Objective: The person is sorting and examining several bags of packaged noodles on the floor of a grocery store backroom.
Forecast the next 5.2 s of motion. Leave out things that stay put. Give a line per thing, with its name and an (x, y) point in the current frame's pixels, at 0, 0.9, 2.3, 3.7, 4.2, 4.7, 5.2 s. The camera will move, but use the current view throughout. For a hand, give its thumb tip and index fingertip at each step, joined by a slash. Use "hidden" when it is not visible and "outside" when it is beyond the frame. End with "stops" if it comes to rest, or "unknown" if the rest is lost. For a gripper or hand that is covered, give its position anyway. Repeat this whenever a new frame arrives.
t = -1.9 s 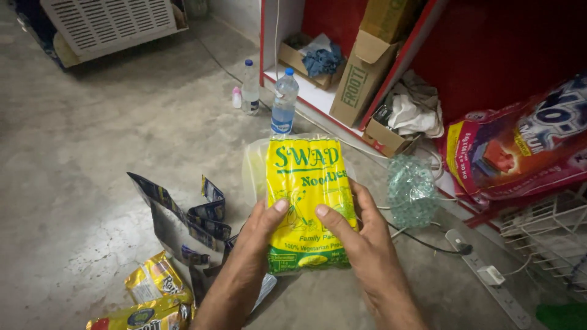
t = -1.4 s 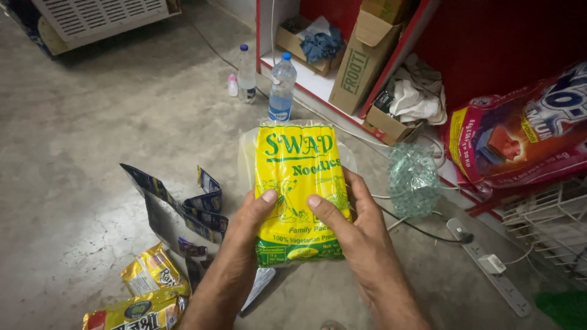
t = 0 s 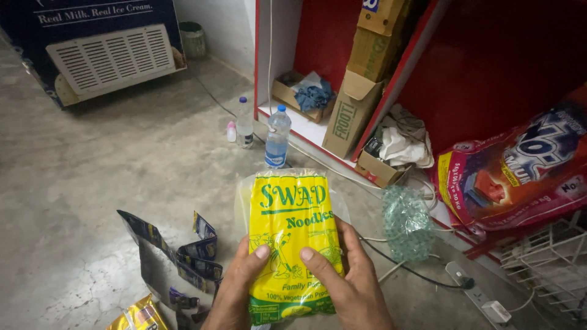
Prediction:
yellow Swad noodle packet: (293, 246) (294, 244) (295, 244) (304, 246) (315, 259) (344, 273) (348, 282)
left hand: (261, 248)/(279, 226) (261, 250)/(274, 220) (261, 249)/(271, 217) (259, 242)/(267, 213) (268, 246)/(290, 223) (315, 264)/(316, 240) (322, 252)/(317, 238)
right hand: (307, 251)/(317, 214) (306, 253)/(315, 221) (307, 255)/(314, 224) (310, 246)/(347, 210) (325, 248)/(358, 208) (348, 245)/(384, 216) (347, 264)/(374, 214)

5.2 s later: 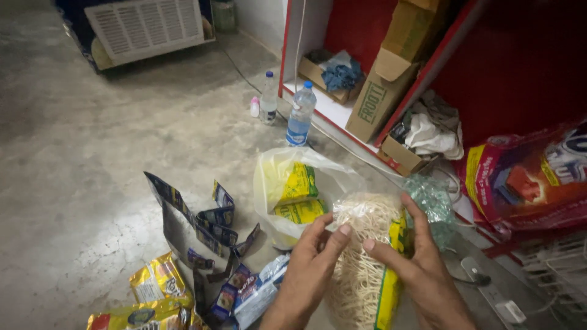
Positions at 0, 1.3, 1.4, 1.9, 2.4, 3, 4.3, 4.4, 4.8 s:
yellow Swad noodle packet: (369, 264) (366, 278) (367, 276) (345, 288) (345, 287) (350, 278) (331, 292) (331, 292) (328, 288)
left hand: (346, 231)/(340, 218) (355, 254)/(334, 227) (373, 281)/(335, 221) (347, 291)/(305, 221) (343, 272)/(307, 222) (331, 256)/(324, 217) (314, 249)/(311, 241) (313, 249)/(313, 242) (311, 244)/(308, 238)
right hand: (370, 246)/(402, 200) (367, 254)/(394, 217) (366, 252)/(395, 217) (350, 247)/(365, 224) (366, 230)/(357, 229) (362, 234)/(353, 229) (334, 269)/(351, 235) stops

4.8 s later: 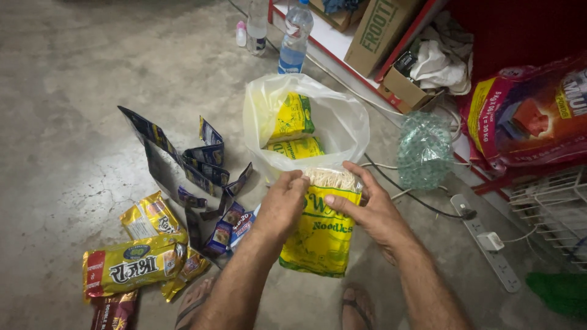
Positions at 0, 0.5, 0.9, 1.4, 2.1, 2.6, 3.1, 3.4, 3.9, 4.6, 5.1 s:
yellow Swad noodle packet: (320, 223) (321, 217) stops
left hand: (303, 179)/(299, 174) (304, 164)/(301, 166) (310, 160)/(302, 160) (319, 162)/(298, 154) (307, 162)/(312, 152) (305, 163)/(312, 154) (307, 169)/(312, 160) (309, 168)/(317, 163) (312, 174)/(316, 166) (312, 189)/(302, 170) (312, 203)/(293, 187)
right hand: (328, 201)/(344, 166) (333, 189)/(346, 159) (336, 187)/(345, 157) (338, 182)/(345, 154) (333, 187)/(343, 155) (328, 193)/(348, 148) (335, 196)/(340, 177) (337, 190)/(340, 179) (341, 185)/(342, 177) (337, 190)/(341, 174) (342, 190)/(345, 185)

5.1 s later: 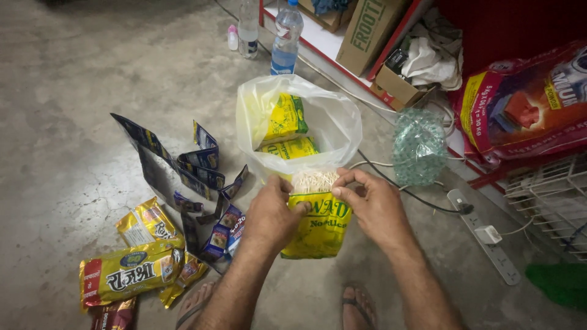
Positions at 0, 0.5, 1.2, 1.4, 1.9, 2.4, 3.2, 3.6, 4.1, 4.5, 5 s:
yellow Swad noodle packet: (316, 215) (321, 213) (338, 230) (338, 233) (332, 232) (342, 223) (326, 226) (329, 233) (325, 247) (313, 243) (312, 243)
left hand: (307, 206)/(287, 190) (311, 202)/(295, 198) (327, 208)/(312, 201) (327, 213)/(312, 206) (316, 212)/(303, 208) (339, 231)/(317, 176) (306, 207)/(295, 208) (308, 226)/(314, 219) (311, 236)/(315, 231) (304, 230)/(302, 224) (298, 208)/(296, 209)
right hand: (336, 191)/(339, 186) (344, 196)/(345, 193) (347, 220)/(373, 173) (337, 230)/(366, 172) (334, 226)/(346, 192) (360, 202)/(360, 170) (330, 217)/(332, 203) (334, 226)/(340, 212) (331, 240)/(336, 233) (327, 239)/(326, 229) (335, 205)/(331, 204)

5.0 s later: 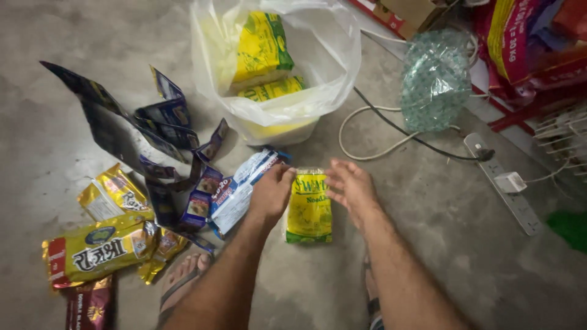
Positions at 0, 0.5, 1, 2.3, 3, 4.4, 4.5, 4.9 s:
yellow Swad noodle packet: (260, 50) (260, 50) (260, 50) (244, 53) (260, 72) (275, 81) (278, 81) (278, 66)
left hand: (292, 170)/(290, 171) (280, 106)/(275, 124) (268, 106)/(250, 83) (245, 58)/(209, 51) (238, 64)/(219, 83) (258, 47)/(263, 69) (254, 59)/(252, 87) (241, 67)/(264, 78)
right hand: (336, 164)/(331, 163) (337, 85)/(332, 80) (303, 92)/(310, 74) (286, 46)/(289, 51) (281, 71)/(304, 70) (289, 67)/(286, 74) (285, 66)/(292, 69) (287, 65)/(308, 53)

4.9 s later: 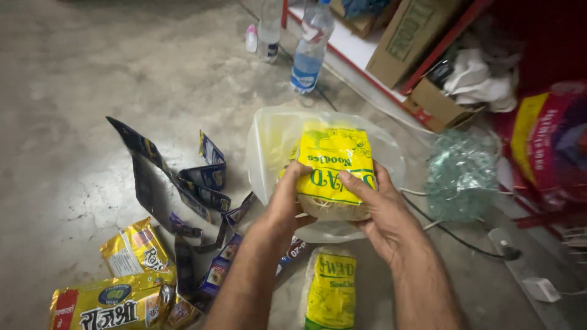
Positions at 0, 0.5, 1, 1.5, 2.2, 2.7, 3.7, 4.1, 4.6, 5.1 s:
yellow Swad noodle packet: (335, 171) (371, 244) (393, 302) (371, 272) (391, 273) (378, 260) (356, 262) (354, 268) (329, 253) (345, 263)
left hand: (304, 169)/(316, 173) (344, 228)/(370, 224) (364, 270)/(370, 254) (347, 243)/(346, 233) (319, 223)/(335, 220) (328, 230)/(342, 240) (316, 234)/(354, 235) (326, 233)/(327, 226) (321, 239)/(289, 212) (330, 243)/(306, 213)
right hand: (346, 175)/(358, 160) (403, 257)/(404, 210) (424, 262)/(398, 241) (391, 260)/(398, 224) (402, 265)/(403, 218) (415, 258)/(378, 237) (415, 241)/(376, 228) (412, 247)/(407, 209) (377, 271)/(385, 223) (373, 274)/(387, 225)

